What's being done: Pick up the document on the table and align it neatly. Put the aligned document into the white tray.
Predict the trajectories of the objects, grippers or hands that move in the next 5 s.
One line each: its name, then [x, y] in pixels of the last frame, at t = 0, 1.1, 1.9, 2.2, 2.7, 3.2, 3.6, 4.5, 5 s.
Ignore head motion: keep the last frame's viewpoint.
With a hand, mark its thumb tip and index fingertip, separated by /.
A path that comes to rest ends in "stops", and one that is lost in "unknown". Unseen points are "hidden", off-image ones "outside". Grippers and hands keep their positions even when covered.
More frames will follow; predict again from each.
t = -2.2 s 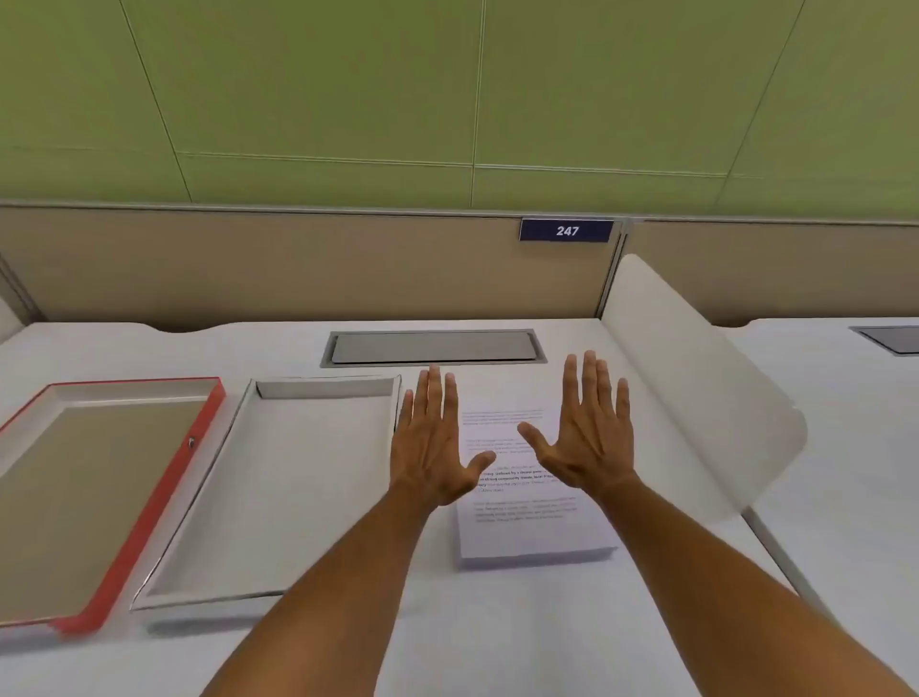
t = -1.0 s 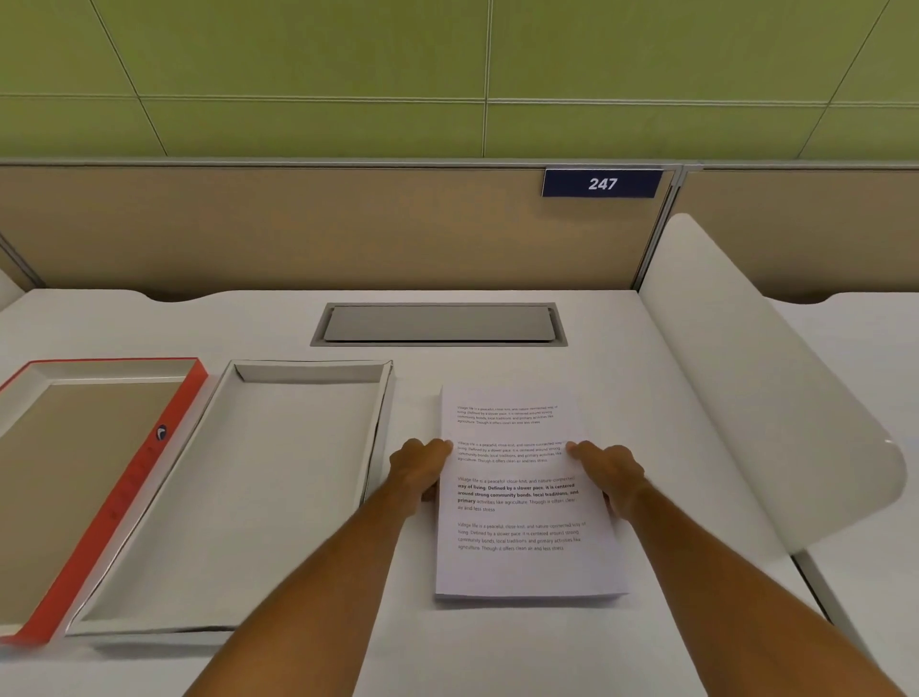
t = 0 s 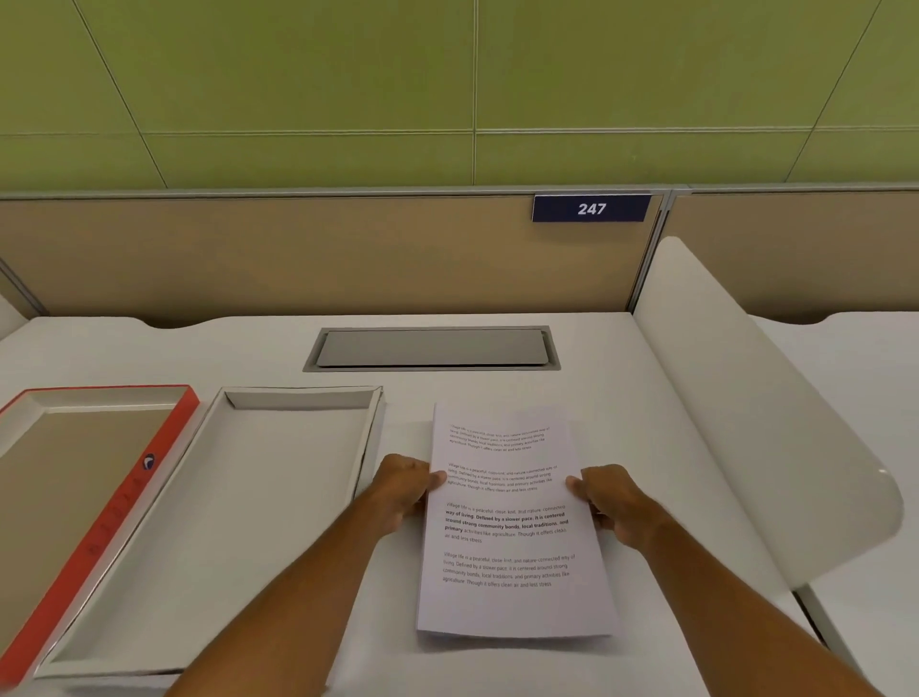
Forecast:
stack of printed white paper: [510, 514] [531, 437] [528, 432] [527, 433] [524, 429] [499, 407] [374, 419] [248, 505] [255, 516]
left hand: [444, 479]/[441, 482] [446, 316]/[444, 340] [439, 401]/[438, 381] [437, 398]/[433, 377] [436, 419]/[430, 401] [399, 389]/[394, 374] [274, 387]/[274, 376] [195, 466]/[177, 462] [221, 447]/[225, 456]
right hand: [569, 483]/[573, 490] [627, 327]/[600, 356] [609, 406]/[603, 385] [605, 406]/[603, 388] [600, 432]/[599, 417] [584, 389]/[580, 385] [463, 379]/[451, 371] [317, 460]/[330, 463] [316, 473]/[329, 468]

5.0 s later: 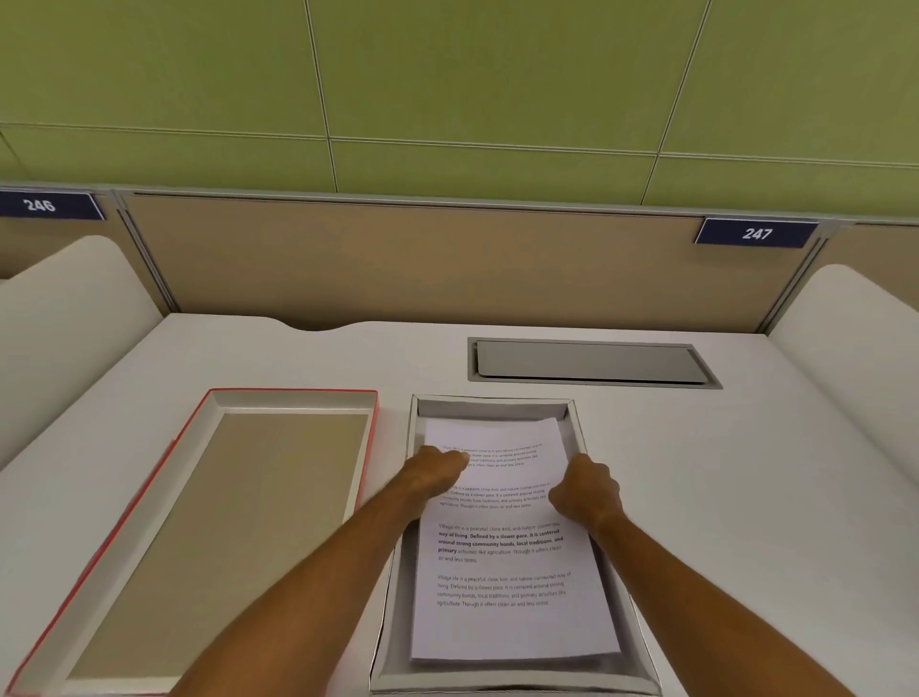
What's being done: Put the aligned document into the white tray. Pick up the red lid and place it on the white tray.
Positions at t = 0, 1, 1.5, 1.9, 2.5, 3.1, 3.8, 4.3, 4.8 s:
red box lid: [237, 520] [237, 520] [237, 520] [237, 520] [237, 520] [237, 520] [237, 520] [255, 517] [286, 449]
left hand: [464, 457]/[446, 465] [463, 653]/[449, 519] [463, 648]/[444, 521] [434, 474]/[450, 496] [400, 455]/[423, 524] [472, 503]/[418, 458] [381, 569]/[317, 495] [326, 593]/[324, 584] [231, 410]/[225, 422]
right hand: [555, 487]/[564, 481] [557, 666]/[554, 532] [556, 658]/[556, 531] [543, 517]/[542, 537] [596, 479]/[574, 540] [528, 505]/[548, 481] [415, 571]/[461, 465] [373, 556]/[437, 469] [378, 485]/[408, 460]

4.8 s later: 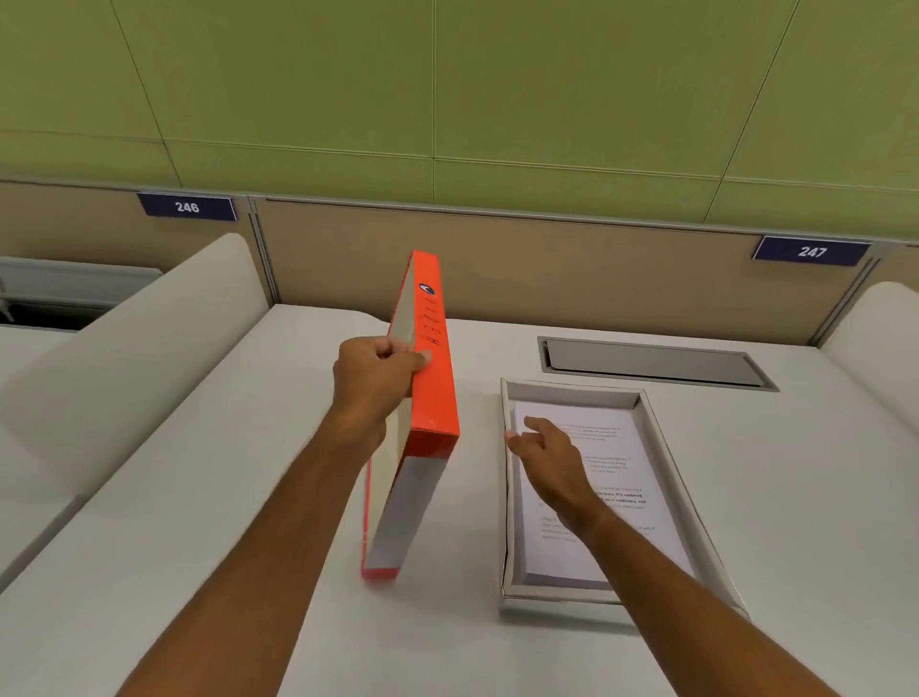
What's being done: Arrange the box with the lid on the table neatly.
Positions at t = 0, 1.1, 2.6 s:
red box lid: [411, 410] [587, 436] [595, 487]
left hand: [425, 353]/[421, 362] [498, 435]/[493, 453] [508, 471]/[499, 472]
right hand: [508, 433]/[522, 420] [696, 446]/[677, 450] [691, 483]/[691, 487]

